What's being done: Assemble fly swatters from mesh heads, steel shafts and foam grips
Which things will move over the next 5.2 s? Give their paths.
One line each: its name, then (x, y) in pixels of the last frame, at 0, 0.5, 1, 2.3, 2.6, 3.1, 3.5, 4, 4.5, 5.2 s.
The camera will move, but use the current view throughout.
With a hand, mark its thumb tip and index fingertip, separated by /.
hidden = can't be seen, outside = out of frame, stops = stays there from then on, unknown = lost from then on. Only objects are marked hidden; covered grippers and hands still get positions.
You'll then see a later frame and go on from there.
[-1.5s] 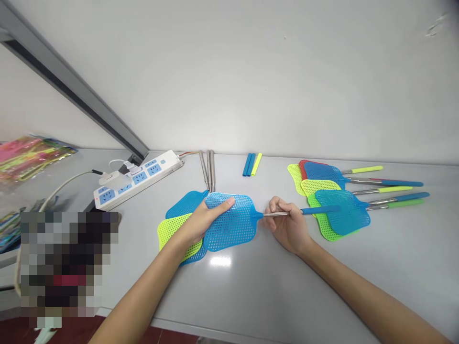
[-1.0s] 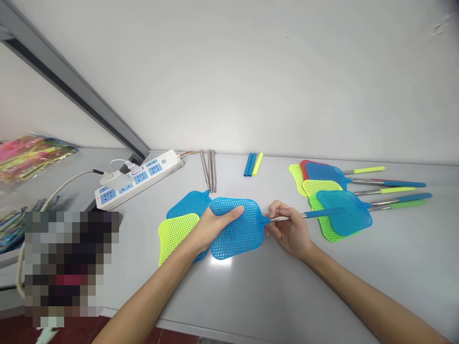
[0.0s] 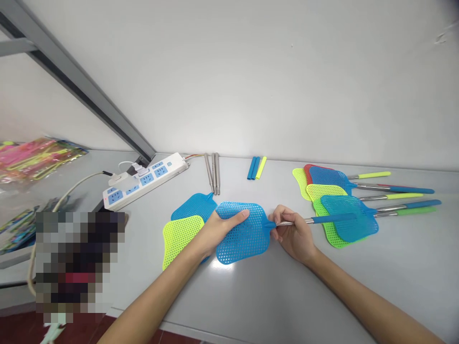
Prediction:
blue telescopic fly swatter with blue grip: (283, 224) (280, 221) (278, 217) (279, 213) (276, 216) (275, 227) (280, 234) (284, 235) (284, 234) (283, 231)
left hand: (249, 211)/(249, 213) (241, 203)/(244, 209) (215, 204)/(214, 188) (266, 223)/(271, 209) (263, 223)/(268, 218) (272, 231)/(268, 238) (277, 238)/(274, 249) (282, 241)/(274, 257) (280, 240)/(270, 258) (277, 238)/(265, 254)
right hand: (282, 214)/(281, 224) (280, 210)/(276, 218) (279, 208)/(276, 215) (279, 204)/(276, 209) (275, 208)/(273, 214) (272, 219)/(272, 225) (277, 226)/(278, 234) (280, 227)/(287, 233) (285, 223)/(293, 229) (292, 213)/(300, 220)

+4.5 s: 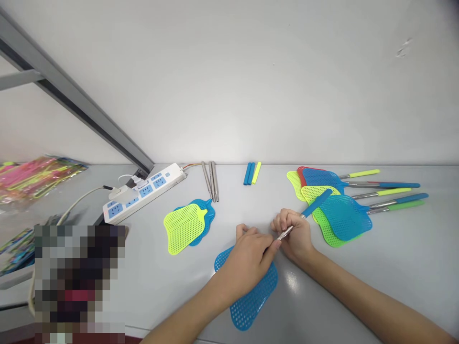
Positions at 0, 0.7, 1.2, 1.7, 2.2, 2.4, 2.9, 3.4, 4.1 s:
blue telescopic fly swatter with blue grip: (282, 236) (281, 233) (278, 228) (278, 222) (278, 221) (278, 224) (278, 228) stops
left hand: (278, 242)/(269, 261) (274, 241)/(264, 257) (269, 237)/(263, 248) (251, 235)/(271, 227) (247, 240)/(271, 225) (252, 238)/(275, 225) (256, 239)/(274, 232) (271, 233)/(263, 247) (273, 233)/(259, 249)
right hand: (282, 225)/(290, 231) (289, 215)/(296, 222) (288, 214)/(292, 219) (285, 212)/(284, 215) (281, 214)/(279, 219) (280, 216)/(277, 222) (280, 219)/(279, 226) (275, 223)/(273, 230) (275, 224)/(272, 231)

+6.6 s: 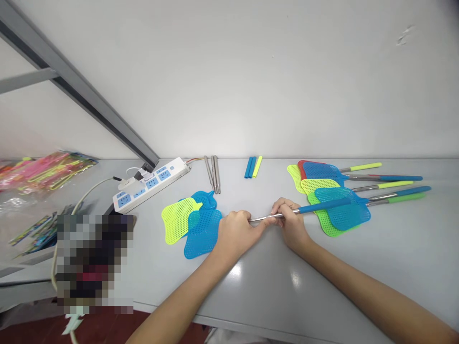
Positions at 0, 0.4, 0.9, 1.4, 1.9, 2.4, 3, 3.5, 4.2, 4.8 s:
blue telescopic fly swatter with blue grip: (271, 216) (273, 215) (272, 214) (268, 218) (263, 217) (269, 216) (261, 215) (259, 212) (262, 211) (266, 218)
left hand: (269, 220)/(248, 233) (269, 217)/(254, 226) (271, 221)/(268, 220) (269, 221)/(259, 231) (265, 217)/(244, 230) (270, 219)/(263, 225) (264, 215)/(245, 226) (263, 213)/(240, 225) (269, 214)/(252, 223) (271, 220)/(253, 230)
right hand: (277, 210)/(274, 215) (282, 208)/(281, 213) (280, 209)/(279, 213) (274, 213)/(271, 217) (276, 211)/(272, 215) (280, 209)/(275, 213) (274, 207)/(269, 211) (274, 205)/(269, 209) (271, 203)/(270, 212) (268, 209)/(278, 225)

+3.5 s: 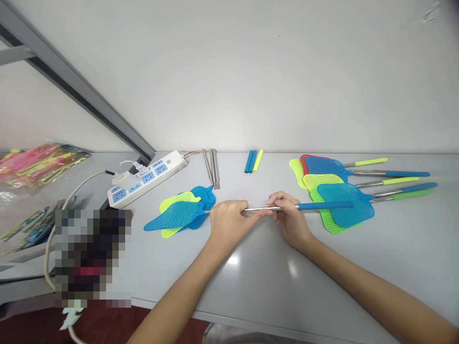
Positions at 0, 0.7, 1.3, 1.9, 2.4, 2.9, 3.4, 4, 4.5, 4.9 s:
blue telescopic fly swatter with blue grip: (260, 208) (262, 208) (266, 214) (277, 204) (281, 198) (275, 200) (278, 201) (284, 205) stops
left hand: (263, 210)/(239, 222) (270, 210)/(252, 220) (272, 217)/(253, 227) (263, 206)/(264, 203) (269, 212)/(274, 212) (251, 193)/(262, 195) (252, 194)/(260, 199) (259, 198)/(271, 208) stops
right hand: (275, 201)/(270, 205) (272, 200)/(270, 209) (269, 206)/(279, 222) (288, 194)/(296, 214) (290, 192)/(297, 209) (291, 193)/(298, 210) (291, 193)/(299, 210) (299, 193)/(304, 210) stops

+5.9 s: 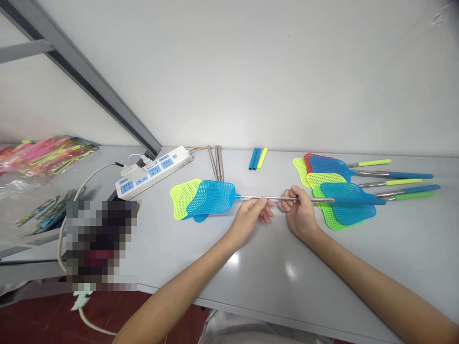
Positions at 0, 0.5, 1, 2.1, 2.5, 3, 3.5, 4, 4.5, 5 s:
blue telescopic fly swatter with blue grip: (283, 199) (282, 198) (282, 199) (284, 200) (284, 200) (285, 199) (285, 201) (282, 203) (290, 207) (299, 210)
left hand: (266, 196)/(277, 205) (268, 198)/(280, 206) (269, 199)/(280, 207) (274, 206)/(283, 215) (272, 202)/(282, 209) (265, 193)/(274, 204) (259, 193)/(263, 212) (256, 193)/(261, 215) (260, 194)/(264, 217) (262, 195)/(264, 218)
right hand: (292, 186)/(297, 202) (292, 186)/(297, 203) (292, 186)/(297, 202) (287, 188)/(291, 203) (289, 187)/(292, 204) (290, 188)/(294, 204) (295, 190)/(303, 210) (296, 191)/(304, 213) (303, 199)/(316, 218) (314, 202)/(326, 221)

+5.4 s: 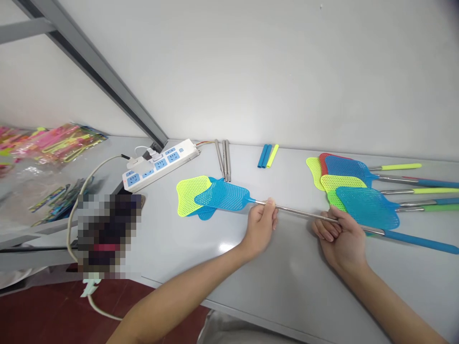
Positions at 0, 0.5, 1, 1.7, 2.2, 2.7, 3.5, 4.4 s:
blue telescopic fly swatter with blue grip: (313, 215) (316, 214) (317, 210) (321, 203) (320, 204) (321, 204) (302, 197) (305, 209)
left hand: (272, 197)/(273, 222) (272, 198)/(273, 223) (267, 192)/(266, 216) (260, 187)/(259, 212) (258, 188)/(258, 212) (261, 190)/(266, 211) (243, 182)/(258, 192) (266, 207)/(273, 217)
right hand: (330, 207)/(343, 231) (335, 206)/(350, 227) (347, 202)/(359, 223) (383, 197)/(398, 217) (379, 196)/(396, 217) (378, 195)/(394, 219) (368, 191)/(380, 214) (370, 190)/(380, 212)

